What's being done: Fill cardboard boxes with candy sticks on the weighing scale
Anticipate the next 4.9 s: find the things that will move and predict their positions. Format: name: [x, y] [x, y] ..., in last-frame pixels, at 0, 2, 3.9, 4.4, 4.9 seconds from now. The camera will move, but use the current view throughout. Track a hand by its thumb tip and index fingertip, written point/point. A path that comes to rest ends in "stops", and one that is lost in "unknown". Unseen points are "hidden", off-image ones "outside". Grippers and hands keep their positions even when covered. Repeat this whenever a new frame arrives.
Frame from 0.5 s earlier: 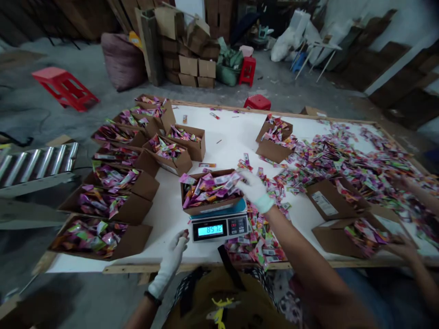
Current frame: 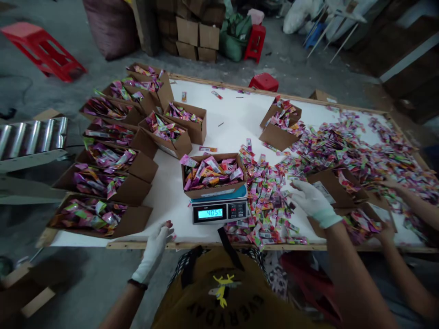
cardboard box of candy sticks: [213, 175] [197, 172] [176, 121] stops
cardboard box of candy sticks: [280, 133] [280, 133] [265, 138] [219, 171] [218, 171]
left hand: [170, 224]/[172, 222] [170, 241]/[157, 234] unknown
right hand: [290, 190]/[290, 185] [199, 185]/[203, 185] [275, 141]/[271, 139] [230, 183]/[224, 183] [261, 160]/[261, 147]

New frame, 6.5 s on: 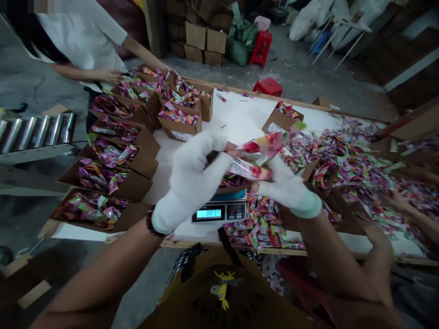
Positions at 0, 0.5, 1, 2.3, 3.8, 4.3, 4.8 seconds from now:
cardboard box of candy sticks: [230, 182] [230, 182] [222, 173] [225, 170] [180, 132] [179, 136] [179, 136]
cardboard box of candy sticks: [329, 215] [329, 215] [329, 215] [329, 215] [316, 208] [308, 197] [227, 172]
handful of wrapped candy sticks: [257, 154] [264, 169] hidden hidden hidden hidden hidden
left hand: [229, 151]/[226, 155] [246, 175]/[249, 175] [212, 152]/[213, 151] [215, 164]/[213, 161] [182, 140]/[182, 139] [200, 180]/[199, 173] [195, 159]/[205, 156]
right hand: [253, 182]/[251, 151] [264, 166]/[262, 160] [237, 178]/[233, 170] [261, 173]/[256, 171] [312, 230]/[307, 224] [297, 223]/[298, 223] [196, 202]/[202, 191]

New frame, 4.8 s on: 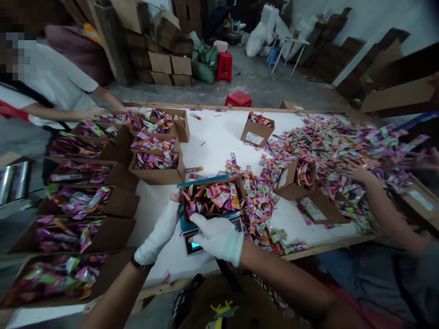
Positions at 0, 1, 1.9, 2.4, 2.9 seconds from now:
left hand: [176, 193]/[188, 185] [196, 199]/[201, 195] [205, 202]/[209, 194] [172, 233]/[170, 225] [177, 238]/[176, 230]
right hand: [186, 240]/[191, 223] [230, 190]/[226, 190] [231, 199]/[228, 194] unknown

